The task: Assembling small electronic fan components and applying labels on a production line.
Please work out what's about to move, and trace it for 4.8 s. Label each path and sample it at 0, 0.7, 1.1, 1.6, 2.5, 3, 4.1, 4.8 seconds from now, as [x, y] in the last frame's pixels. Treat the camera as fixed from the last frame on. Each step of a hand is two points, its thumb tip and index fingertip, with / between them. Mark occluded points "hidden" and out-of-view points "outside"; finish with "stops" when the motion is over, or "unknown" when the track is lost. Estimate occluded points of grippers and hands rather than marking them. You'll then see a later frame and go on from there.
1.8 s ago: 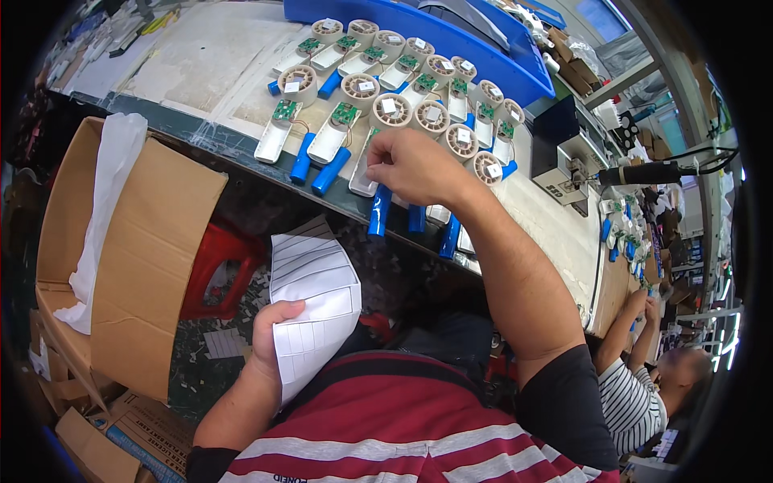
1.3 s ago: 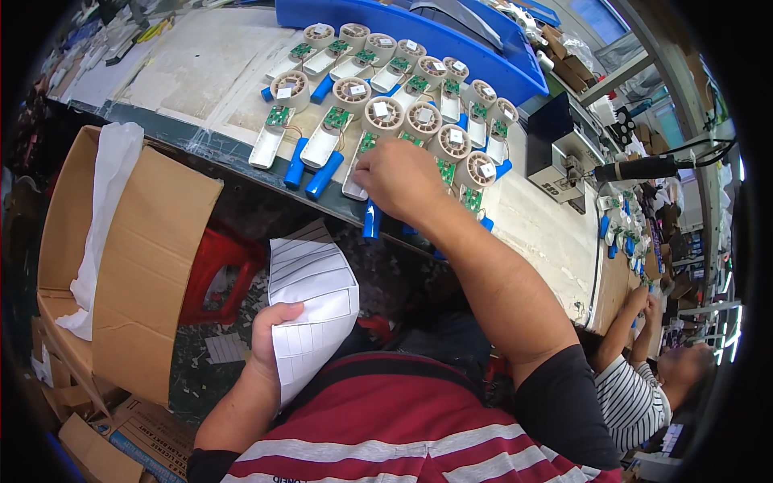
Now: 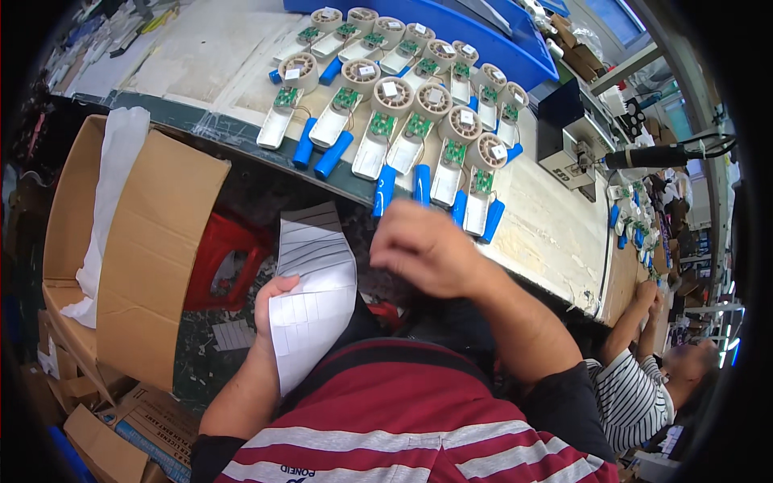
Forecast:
white label sheet: [313, 296] [306, 293] [301, 292] [296, 292] [344, 332] [348, 329] [334, 247] [327, 254]
right hand: [375, 258]/[374, 254] [334, 127]/[336, 129] [338, 134]/[345, 129] [321, 295]/[306, 279] [328, 300]/[322, 298] [332, 298]/[335, 299] [357, 270]/[366, 255] [361, 277]/[352, 265]

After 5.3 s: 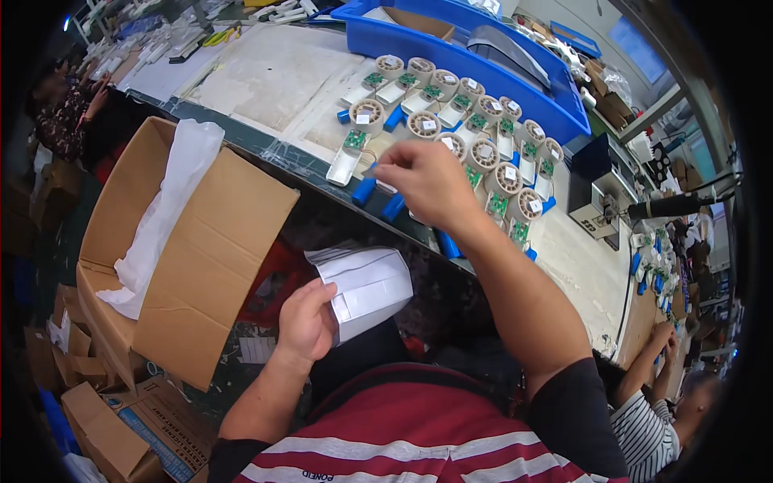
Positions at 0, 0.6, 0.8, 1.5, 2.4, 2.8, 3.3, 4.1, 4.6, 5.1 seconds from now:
white label sheet: [364, 287] [350, 281] [348, 280] [339, 267] [340, 273] [334, 273] [332, 272] [344, 278] [350, 270] [348, 277]
left hand: [331, 290]/[348, 272] [316, 287]/[333, 269] [312, 287]/[328, 268] [320, 272]/[330, 254] [305, 289]/[317, 269] [302, 291]/[311, 272] [298, 287]/[311, 265] [327, 266]/[337, 250] [335, 266]/[340, 249] [320, 277]/[325, 258]
right hand: [384, 175]/[386, 177] [350, 168]/[357, 173] [352, 167]/[361, 170] [355, 285]/[342, 273] [366, 91]/[369, 94] [364, 99]/[367, 101] [367, 94]/[370, 97] [373, 287]/[359, 268] [384, 279]/[374, 274] [404, 87]/[405, 90]

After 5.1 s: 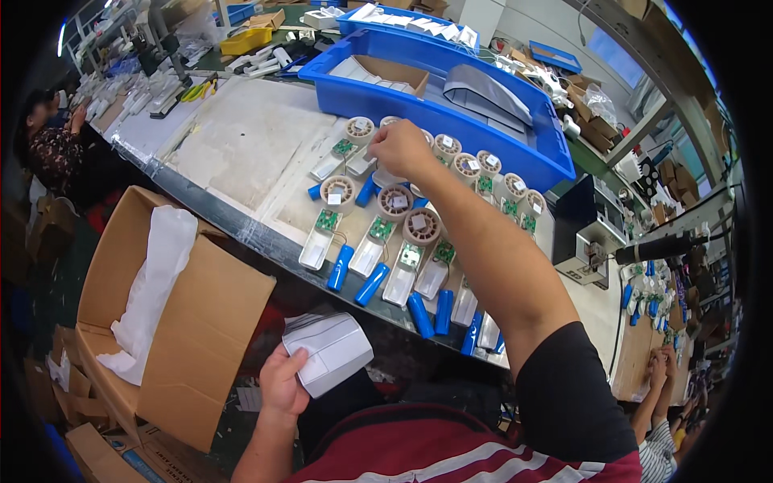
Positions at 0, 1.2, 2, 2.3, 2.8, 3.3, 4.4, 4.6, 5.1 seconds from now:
left hand: [303, 352]/[307, 332] [298, 341]/[302, 319] [326, 351]/[324, 320] [309, 350]/[305, 319] unknown
right hand: [375, 151]/[376, 153] [357, 289]/[351, 279] [365, 365]/[353, 362] [388, 256]/[384, 250] [389, 169]/[390, 170] [397, 169]/[401, 172] [381, 336]/[375, 333] [431, 190]/[429, 191] [420, 174]/[418, 176]

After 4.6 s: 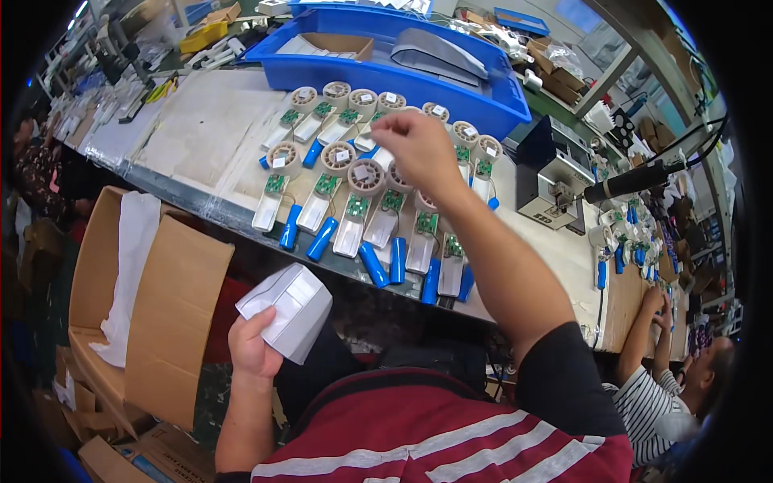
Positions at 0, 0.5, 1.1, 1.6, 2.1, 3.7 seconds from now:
left hand: [271, 315]/[275, 289] [269, 316]/[273, 292] [266, 317]/[271, 292] [280, 317]/[290, 284] [268, 317]/[282, 288] unknown
right hand: [374, 141]/[374, 142] [372, 133]/[371, 136] [367, 143]/[366, 143] [328, 308]/[312, 298] [363, 214]/[359, 209] [394, 155]/[397, 153]

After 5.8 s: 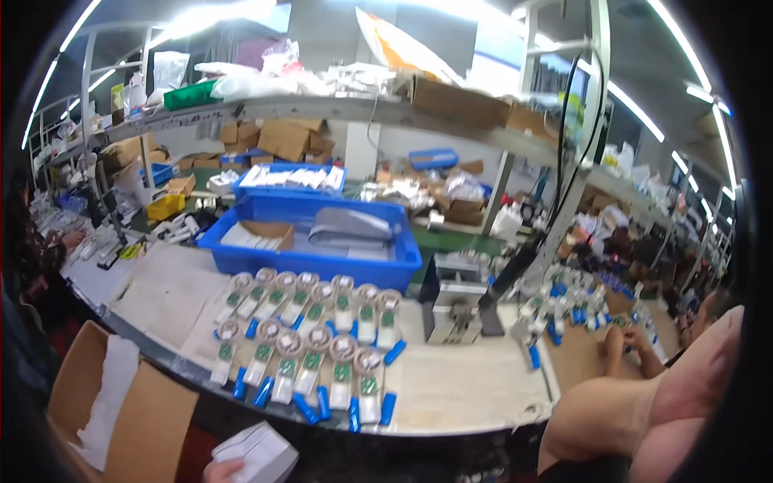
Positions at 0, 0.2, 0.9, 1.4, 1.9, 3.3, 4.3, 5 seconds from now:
left hand: [238, 452]/[250, 436] [247, 452]/[259, 426] [240, 446]/[262, 417] [238, 447]/[264, 426] [227, 452]/[245, 428] [239, 438]/[260, 418] [231, 456]/[263, 438] [212, 452]/[237, 432]
right hand: [631, 411]/[659, 412] [590, 403]/[625, 394] [297, 438]/[276, 427] [308, 446]/[300, 441] [362, 305]/[359, 308] [309, 418]/[288, 405] [298, 453]/[292, 446] [384, 319]/[385, 321]

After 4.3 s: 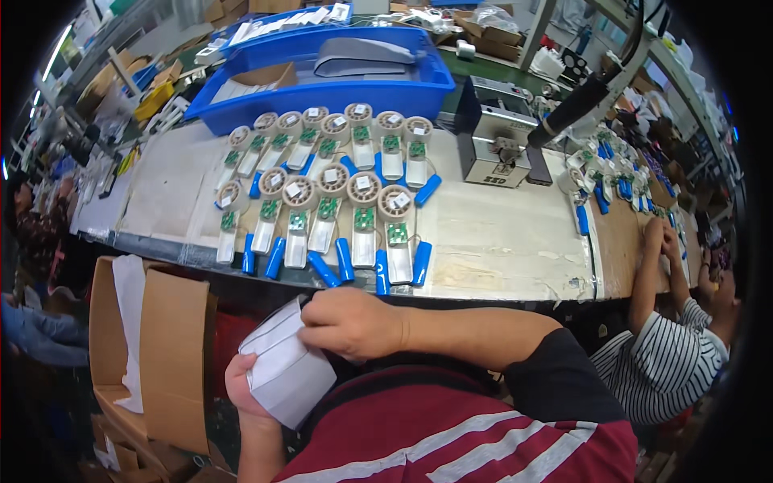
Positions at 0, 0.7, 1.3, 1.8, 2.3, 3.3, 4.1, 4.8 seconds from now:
white label sheet: [289, 362] [282, 359] [276, 351] [279, 354] [279, 362] [301, 357] [293, 364] [301, 362]
left hand: [251, 359]/[281, 325] [233, 360]/[254, 325] [234, 356]/[258, 322] [238, 350]/[267, 317] [265, 375]/[263, 347] [294, 355]/[292, 330] [261, 341]/[274, 338] [277, 339]/[278, 334]
right hand: [318, 341]/[310, 334] [401, 154]/[402, 156] [399, 163]/[401, 161] [269, 336]/[260, 312] [264, 329]/[277, 321] [284, 303]/[284, 298] [301, 357]/[282, 342] [312, 362]/[294, 346]

